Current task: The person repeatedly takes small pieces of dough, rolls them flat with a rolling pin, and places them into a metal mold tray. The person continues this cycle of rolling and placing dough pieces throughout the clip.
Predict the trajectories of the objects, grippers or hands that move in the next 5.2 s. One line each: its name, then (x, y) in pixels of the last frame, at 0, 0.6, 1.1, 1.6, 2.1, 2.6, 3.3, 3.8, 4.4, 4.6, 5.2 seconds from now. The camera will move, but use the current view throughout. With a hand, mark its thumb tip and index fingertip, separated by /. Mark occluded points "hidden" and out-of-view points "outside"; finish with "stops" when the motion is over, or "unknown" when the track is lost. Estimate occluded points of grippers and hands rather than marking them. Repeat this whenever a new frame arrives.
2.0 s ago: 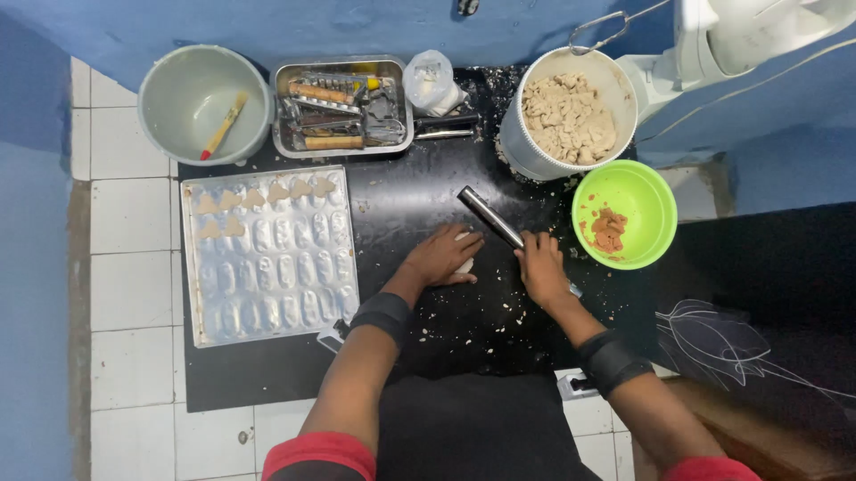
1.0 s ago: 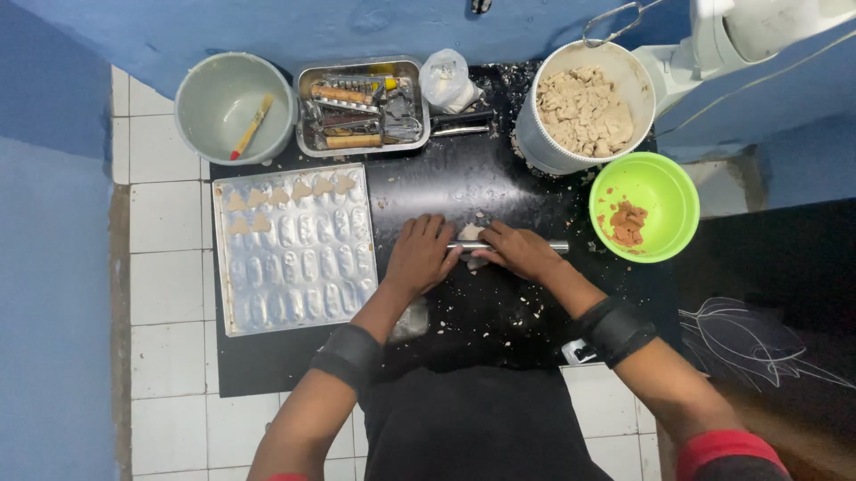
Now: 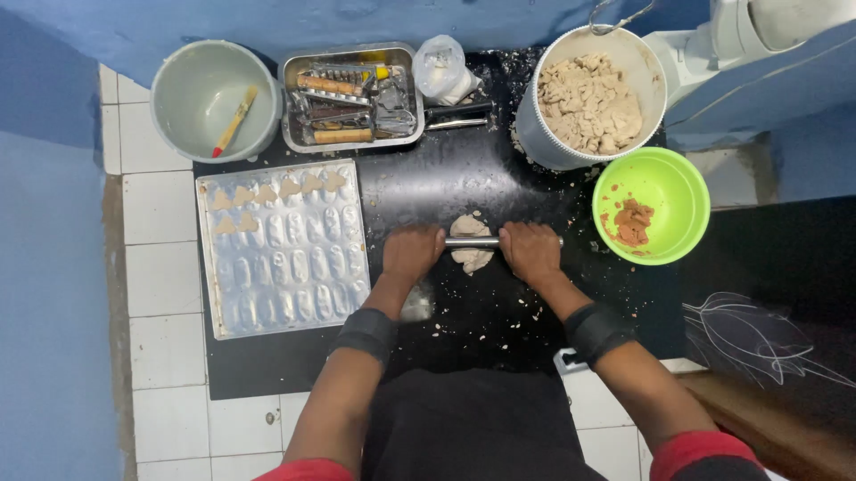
steel rolling pin: (484, 242) (481, 235) (481, 262) (478, 233) (478, 236) (486, 268) (483, 237) (482, 248) (480, 241) (480, 236) (493, 246)
left hand: (443, 232)/(432, 238) (436, 224)/(432, 187) (442, 265)/(428, 233) (444, 201)/(435, 162) (448, 213)/(429, 171) (449, 273)/(431, 233) (452, 207)/(424, 167) (452, 245)/(429, 207) (447, 214)/(430, 177) (443, 209)/(421, 170) (452, 307)/(460, 270)
right hand: (499, 230)/(510, 239) (489, 215)/(500, 199) (487, 260)/(509, 219) (487, 206)/(492, 169) (480, 210)/(497, 171) (481, 274)/(506, 226) (482, 205)/(501, 169) (486, 245)/(507, 206) (483, 216)/(497, 181) (484, 210)/(496, 179) (511, 268)/(517, 251)

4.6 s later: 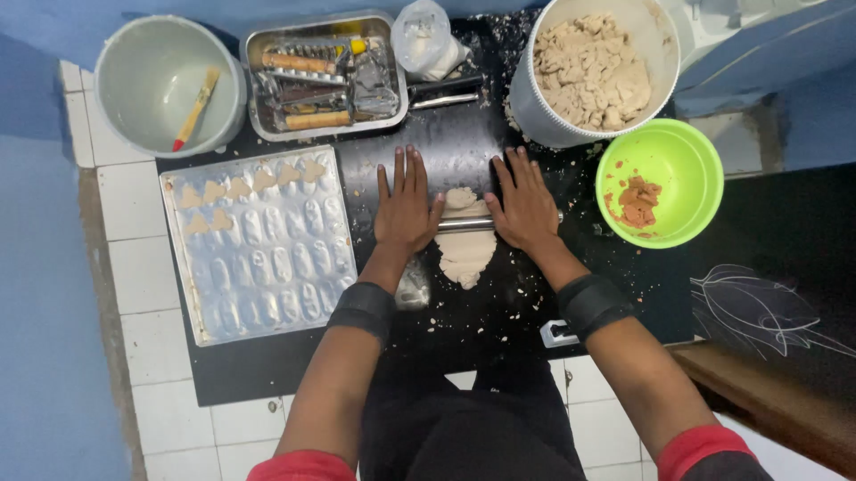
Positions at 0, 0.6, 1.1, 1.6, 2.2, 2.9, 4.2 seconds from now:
steel rolling pin: (481, 222) (497, 236) (530, 193) stops
left hand: (441, 195)/(414, 153) (454, 302)/(462, 262) (504, 273)/(476, 217) (439, 243)/(420, 210) (441, 250)/(418, 211) (443, 249)/(418, 209) (455, 235)/(457, 203)
right hand: (485, 195)/(497, 159) (517, 257)/(523, 237) (546, 217)/(557, 203) (554, 282)/(543, 240) (464, 240)/(459, 232) (461, 238)/(457, 230) (478, 226)/(480, 202)

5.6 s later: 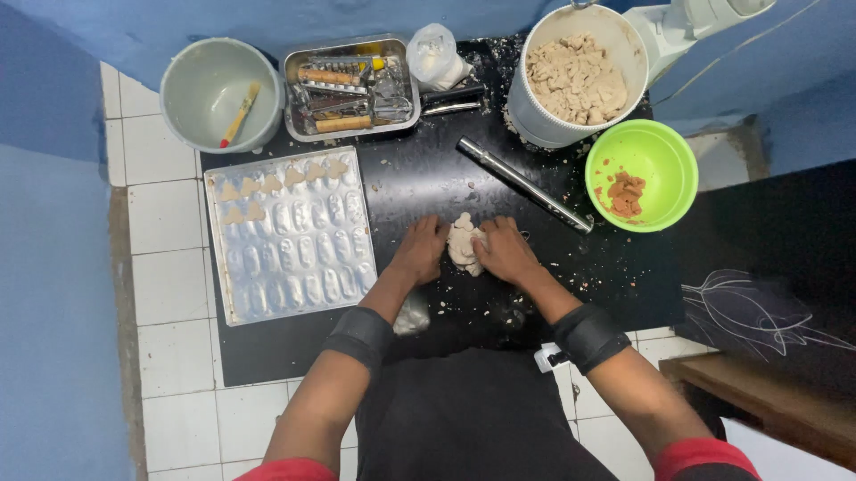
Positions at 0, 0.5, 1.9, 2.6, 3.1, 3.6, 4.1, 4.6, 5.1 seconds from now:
lump of beige dough: (465, 249) (466, 254) (468, 267) stops
small three-lobed dough cutout: (464, 220) (464, 220) (464, 220) (461, 222) (460, 220) (462, 226) (440, 213) (300, 214) (251, 210)
left hand: (431, 261)/(447, 224) (436, 272)/(451, 233) (438, 252)/(443, 218) (447, 246)/(455, 216) (452, 240)/(452, 210) (457, 241)/(456, 222) (435, 215)/(432, 212) (272, 216)/(271, 216) (253, 236)/(250, 207)
right hand: (475, 240)/(483, 227) (473, 253)/(481, 237) (473, 236)/(476, 223) (469, 230)/(470, 221) (471, 229)/(475, 206) (475, 225)/(462, 210) (443, 215)/(447, 210) (310, 214)/(308, 199) (271, 211)/(273, 203)

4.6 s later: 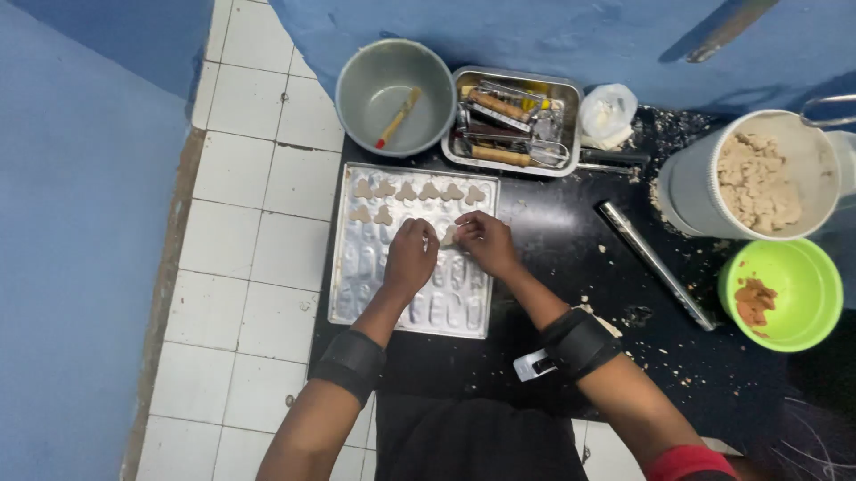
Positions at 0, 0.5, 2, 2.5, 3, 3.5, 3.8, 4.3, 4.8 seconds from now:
lump of beige dough: (601, 322) (601, 322) (586, 340) (609, 336) (559, 312) (556, 306) (585, 311) (608, 329) (604, 309)
small three-lobed dough cutout: (451, 237) (409, 220) (419, 227) stops
left hand: (433, 234)/(430, 233) (396, 244)/(402, 214) (546, 339)/(552, 325) (607, 291)/(632, 306) (570, 300)/(568, 303) (570, 291)/(557, 279) (589, 285)/(591, 273) (571, 265)/(619, 295) (571, 276)/(563, 270)
right hand: (456, 238)/(457, 222) (416, 223)/(420, 216) (580, 364)/(580, 334) (604, 351)/(625, 313) (598, 297)/(603, 270) (602, 341)/(586, 326) (614, 325)/(613, 312) (604, 352)/(624, 301) (591, 328)/(608, 297)

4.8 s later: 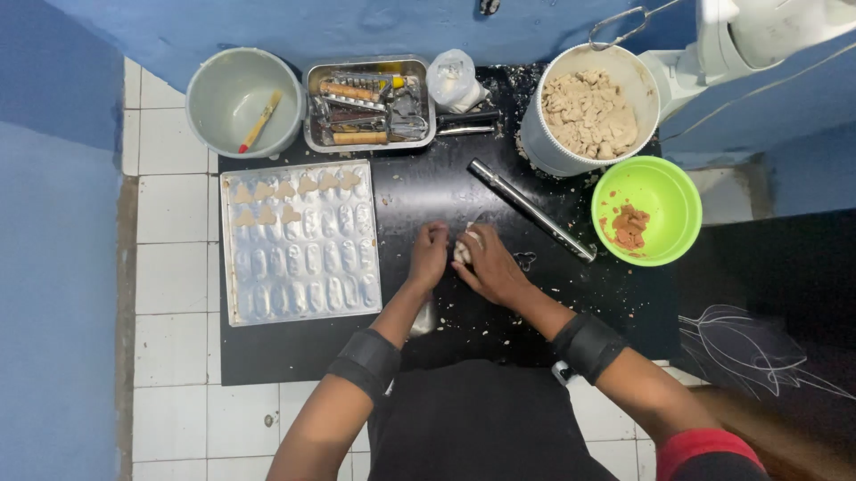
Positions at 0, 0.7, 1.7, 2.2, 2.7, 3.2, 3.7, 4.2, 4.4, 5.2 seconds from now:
steel rolling pin: (531, 210) (531, 210) (517, 219) (517, 221) (491, 244) (488, 236) (491, 239) (486, 248) (487, 239) (483, 233)
lump of beige dough: (464, 249) (487, 248) (481, 255) (485, 246) (473, 251) (474, 241) (474, 241) (470, 240) stops
left hand: (440, 226)/(443, 224) (499, 253)/(493, 232) (494, 265)/(490, 218) (494, 258)/(492, 239) (450, 233)/(432, 255) (451, 225)/(434, 249) (447, 225)/(433, 242) (443, 234)/(428, 255) (439, 223)/(433, 208) (443, 215)/(437, 185)
right hand: (455, 269)/(460, 236) (517, 260)/(510, 244) (523, 231)/(520, 209) (523, 233)/(519, 210) (496, 248)/(518, 233) (503, 226)/(518, 235) (505, 229)/(529, 246) (502, 229)/(514, 241) (507, 216)/(513, 215) (501, 209)/(504, 178)

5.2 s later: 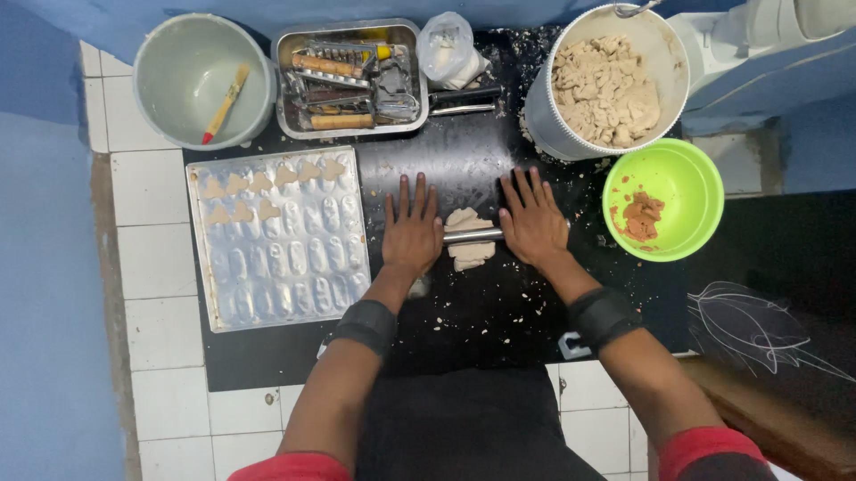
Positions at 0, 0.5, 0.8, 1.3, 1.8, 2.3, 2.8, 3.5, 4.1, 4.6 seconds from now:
steel rolling pin: (484, 234) (489, 258) (488, 263) (490, 246) (496, 235) (484, 249) stops
left hand: (440, 217)/(432, 183) (438, 259)/(426, 229) (437, 248)/(430, 210) (436, 234)/(429, 208) (472, 265)/(438, 246) (454, 258)/(427, 261) (443, 245)/(425, 246) (411, 323)/(411, 287) (366, 435)/(362, 416) (345, 434)/(342, 422)
right hand: (505, 209)/(508, 173) (504, 249)/(520, 216) (499, 246)/(506, 209) (492, 234)/(515, 245) (488, 255)/(523, 235) (478, 273)/(510, 255) (480, 264)/(506, 249) (533, 301)/(539, 267) (586, 400)/(593, 376) (574, 439)/(581, 431)

